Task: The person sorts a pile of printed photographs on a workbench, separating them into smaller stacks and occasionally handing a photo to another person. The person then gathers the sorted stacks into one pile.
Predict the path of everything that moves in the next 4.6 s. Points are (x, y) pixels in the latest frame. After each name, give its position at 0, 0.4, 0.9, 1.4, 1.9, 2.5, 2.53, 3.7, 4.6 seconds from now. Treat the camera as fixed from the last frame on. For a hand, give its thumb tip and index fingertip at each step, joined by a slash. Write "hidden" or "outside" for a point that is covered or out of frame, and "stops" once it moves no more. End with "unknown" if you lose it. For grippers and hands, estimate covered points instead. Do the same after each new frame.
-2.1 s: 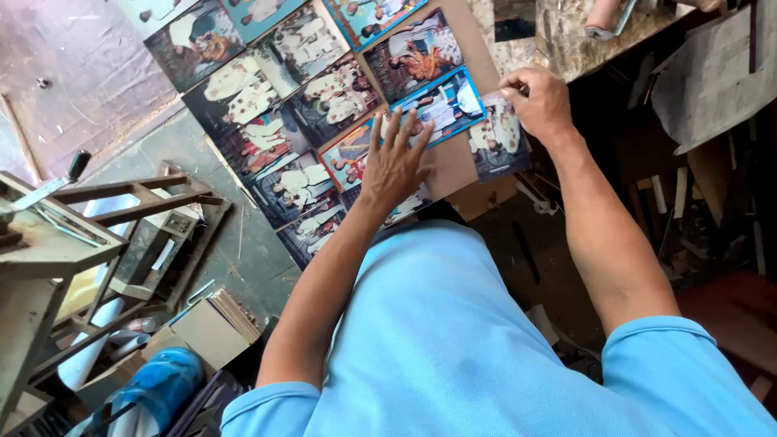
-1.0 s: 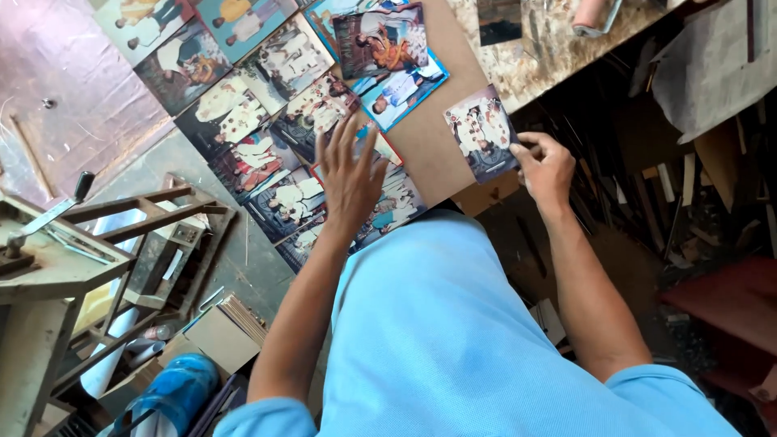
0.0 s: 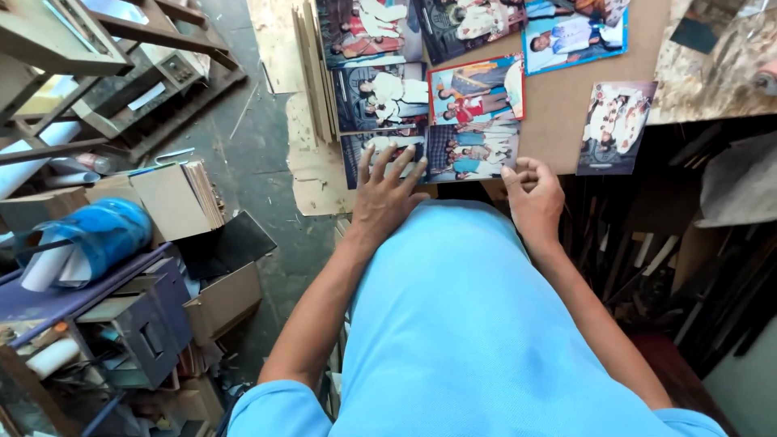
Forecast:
stack of printed photographs: (616, 127) (616, 127) (616, 127) (616, 127) (616, 127) (513, 157) (497, 162) (277, 214) (294, 220)
group photo with teal clothing: (474, 152) (475, 152) outside hidden hidden outside stops
dark photo of two people in white: (384, 155) (384, 155) (384, 155) (384, 155) (384, 155) (384, 155) (384, 155) (329, 176) (277, 204)
left hand: (426, 199)/(422, 161) (426, 188)/(426, 160) (366, 170)/(323, 146) (370, 177)/(324, 154) (369, 173)/(329, 150) (349, 182)/(322, 166) (349, 182)/(322, 166) (334, 170)/(324, 167) (288, 186)/(287, 183)
right hand: (502, 169)/(519, 162) (503, 168)/(509, 169) outside (579, 94)/(591, 80) (598, 141)/(615, 81) (621, 112)/(644, 87) (616, 106)/(636, 83) (454, 107)/(447, 102) (486, 108)/(486, 96)

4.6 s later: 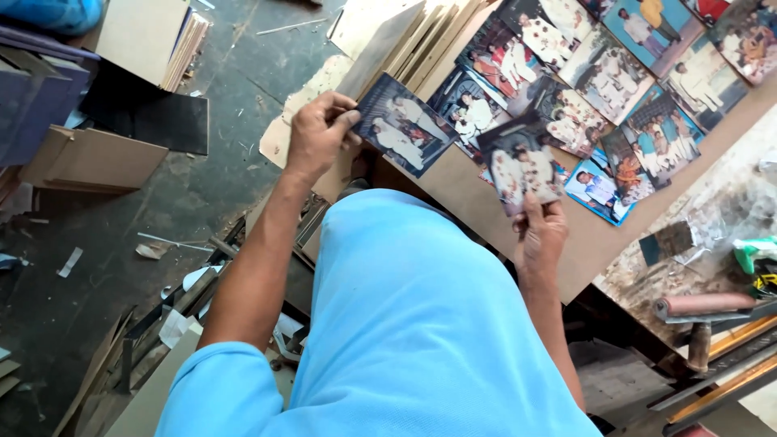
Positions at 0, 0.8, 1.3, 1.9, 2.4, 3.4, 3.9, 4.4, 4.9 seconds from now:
stack of printed photographs: (520, 164) (485, 156) (563, 166) (532, 116) (510, 120) (575, 152) (605, 139) (651, 201) (758, 256)
dark photo of two people in white: (402, 125) (478, 163) (514, 182) (470, 126) (463, 127) (490, 159) (511, 154) hidden hidden
photo of people in white by a gate: (469, 109) (469, 109) (469, 109) (483, 92) hidden hidden hidden hidden hidden
pale group photo: (607, 78) (607, 78) (607, 78) (607, 78) (607, 78) (607, 78) (607, 78) (607, 78) (623, 79)
left hand: (356, 112)/(356, 109) (409, 114)/(398, 104) (457, 125)/(438, 75) (433, 116)/(433, 84) (422, 94)/(421, 90) (461, 134)/(459, 127) (458, 135)/(456, 130) (517, 106)/(513, 98) (590, 74)/(620, 26)
right hand: (532, 195)/(534, 188) (500, 194)/(501, 195) (530, 216)/(530, 211) (495, 152)/(493, 148) (484, 157)/(482, 159) (508, 201)/(498, 212) (525, 196)/(510, 197) (542, 243)/(543, 238) (600, 301)/(604, 294)

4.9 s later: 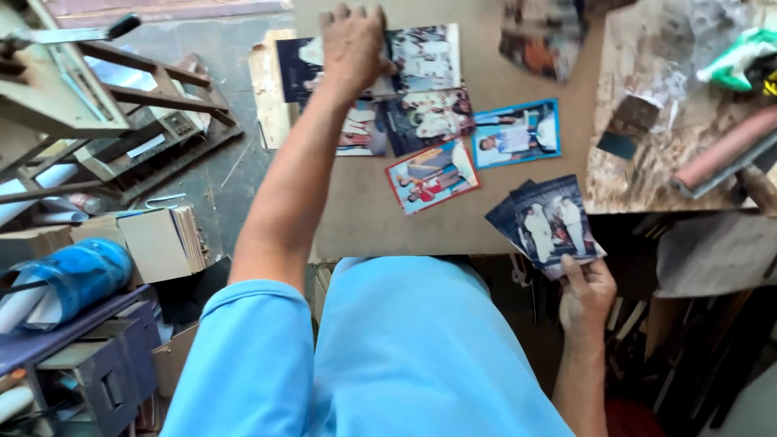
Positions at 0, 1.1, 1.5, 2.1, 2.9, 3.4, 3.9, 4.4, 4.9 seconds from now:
stack of printed photographs: (549, 225) (554, 189) (476, 207) (505, 251) (446, 239) (448, 235) (417, 189) (337, 127) (347, 147)
photo with red sari: (354, 130) (354, 130) (354, 130) (354, 130) (354, 130) (319, 138) (350, 153) hidden hidden
dark photo of group in white robes: (310, 67) (310, 67) (310, 67) (307, 87) hidden hidden hidden hidden hidden
pale group photo: (419, 58) (443, 121) hidden hidden hidden hidden hidden hidden hidden
photo of garlanded group: (430, 120) (436, 136) hidden hidden hidden hidden hidden hidden hidden
left hand: (393, 74)/(376, 24) (415, 122)/(403, 109) (425, 182)/(424, 170) (251, 83)/(245, 80) (308, 170)/(290, 162) (292, 150)/(263, 130) (307, 159)/(300, 156) (299, 144)/(296, 126) (322, 174)/(298, 126)
right hand: (566, 259)/(572, 245) (576, 216)/(580, 200) (508, 197)/(516, 195) (530, 274)/(545, 258) (470, 253)/(481, 235) (472, 250)/(480, 233) (452, 206)/(462, 209) (369, 136)/(385, 108) (371, 153)/(376, 137)

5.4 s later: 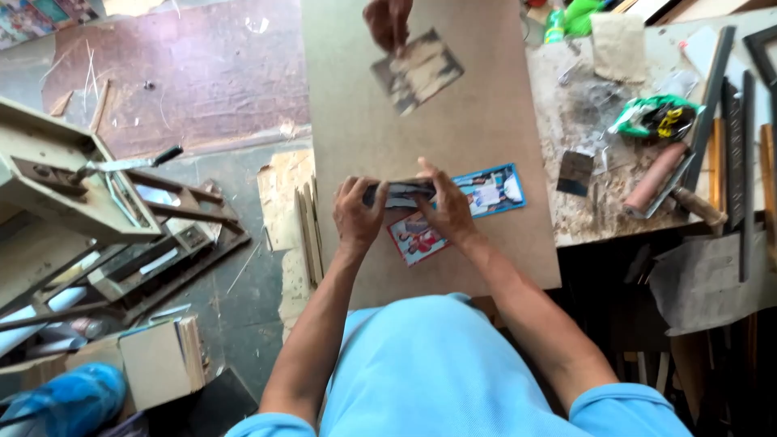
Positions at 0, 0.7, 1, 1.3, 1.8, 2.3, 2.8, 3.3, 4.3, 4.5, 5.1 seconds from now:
stack of printed photographs: (401, 194) (399, 188) (518, 156) (540, 217) (513, 205) (439, 247) (519, 249) (462, 218) (401, 176) (417, 176) (546, 232)
photo of row of people in white: (418, 70) (418, 70) (396, 121) (391, 121) (427, 185) (420, 241) hidden hidden hidden hidden hidden
dark photo with orange figure: hidden hidden hidden hidden hidden hidden hidden hidden (407, 64) (407, 64) (386, 83)
left hand: (388, 185)/(379, 184) (377, 192)/(368, 165) (382, 142)/(365, 111) (381, 144)/(364, 108) (388, 182)/(390, 170) (400, 244)/(390, 231) (372, 165)/(356, 139) (403, 212)/(397, 170) (382, 179)/(384, 166) (382, 177)/(385, 157) (394, 120)/(370, 90)
right hand: (415, 197)/(422, 162) (424, 188)/(420, 175) (528, 178)/(542, 165) (550, 238)/(563, 230) (535, 220)/(545, 209) (454, 252)/(454, 236) (534, 257)/(538, 243) (483, 230)/(488, 223) (422, 178)/(412, 153) (446, 173)/(434, 165) (553, 250)/(559, 242)

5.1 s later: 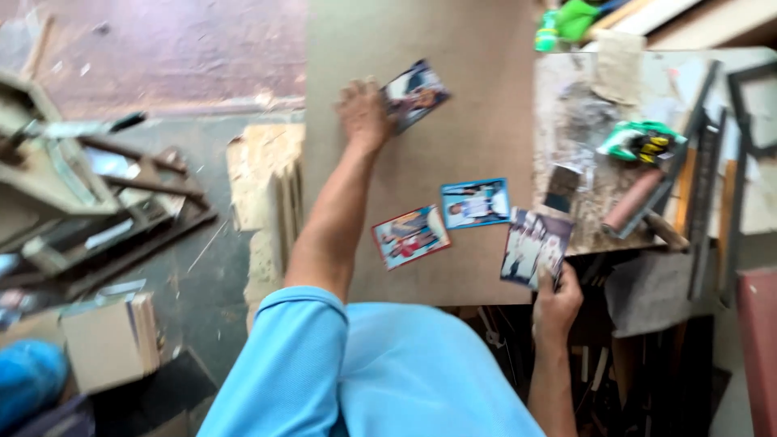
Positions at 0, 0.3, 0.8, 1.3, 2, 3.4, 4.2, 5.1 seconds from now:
stack of printed photographs: (535, 249) (544, 278) (497, 242) (375, 215) (377, 209) (571, 278) (480, 209) (496, 234)
dark photo with orange figure: (413, 96) (427, 82) (440, 176) hidden hidden hidden hidden hidden
photo with red uniform: hidden hidden hidden hidden outside (428, 121) (438, 213) hidden
left hand: (392, 122)/(369, 87) (392, 107)/(362, 77) (380, 173)/(385, 166) (344, 218)/(353, 209) (355, 215)/(361, 203) (386, 125)/(383, 119) (414, 173)/(424, 167) (399, 179)/(399, 174)
right hand: (542, 266)/(547, 258) (550, 296)/(556, 287) (516, 255)/(522, 243) (409, 212)/(404, 209) (402, 218)/(397, 198) (572, 296)/(577, 291) (489, 224)/(488, 217) (512, 251)/(514, 242)

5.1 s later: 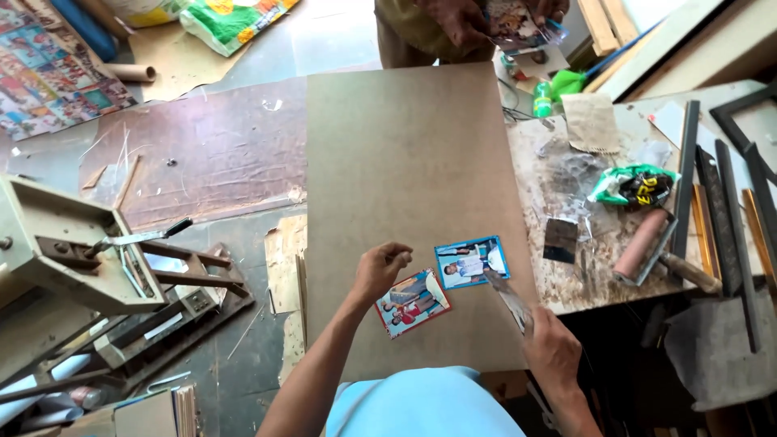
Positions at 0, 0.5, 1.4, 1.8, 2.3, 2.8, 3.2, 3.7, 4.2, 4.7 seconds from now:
stack of printed photographs: (510, 301) (521, 304) (552, 321) (530, 305) (427, 257) (472, 225) (546, 305) (554, 338) (546, 333) (565, 356)
brownish crowd photo: (510, 22) (510, 22) (405, 156) (412, 191) (422, 248) hidden hidden hidden hidden hidden
dark photo with teal and orange figures: hidden hidden hidden hidden hidden hidden hidden hidden (410, 156) (395, 226)
left hand: (405, 255)/(407, 250) (403, 194)/(387, 192) (394, 165)/(372, 137) (384, 192)/(387, 187) (400, 252)/(407, 244) (365, 211)/(367, 204) (378, 196)/(385, 194) (385, 199)/(395, 199) (398, 198)/(401, 196) (385, 221)/(371, 201)
right hand: (529, 318)/(530, 308) (527, 315)/(530, 303) (557, 330)/(562, 325) (544, 311)/(549, 310) (457, 266)/(457, 257) (492, 239)/(494, 221) (548, 321)/(567, 312) (556, 355)/(575, 349) (550, 351)/(570, 343) (566, 372)/(588, 367)

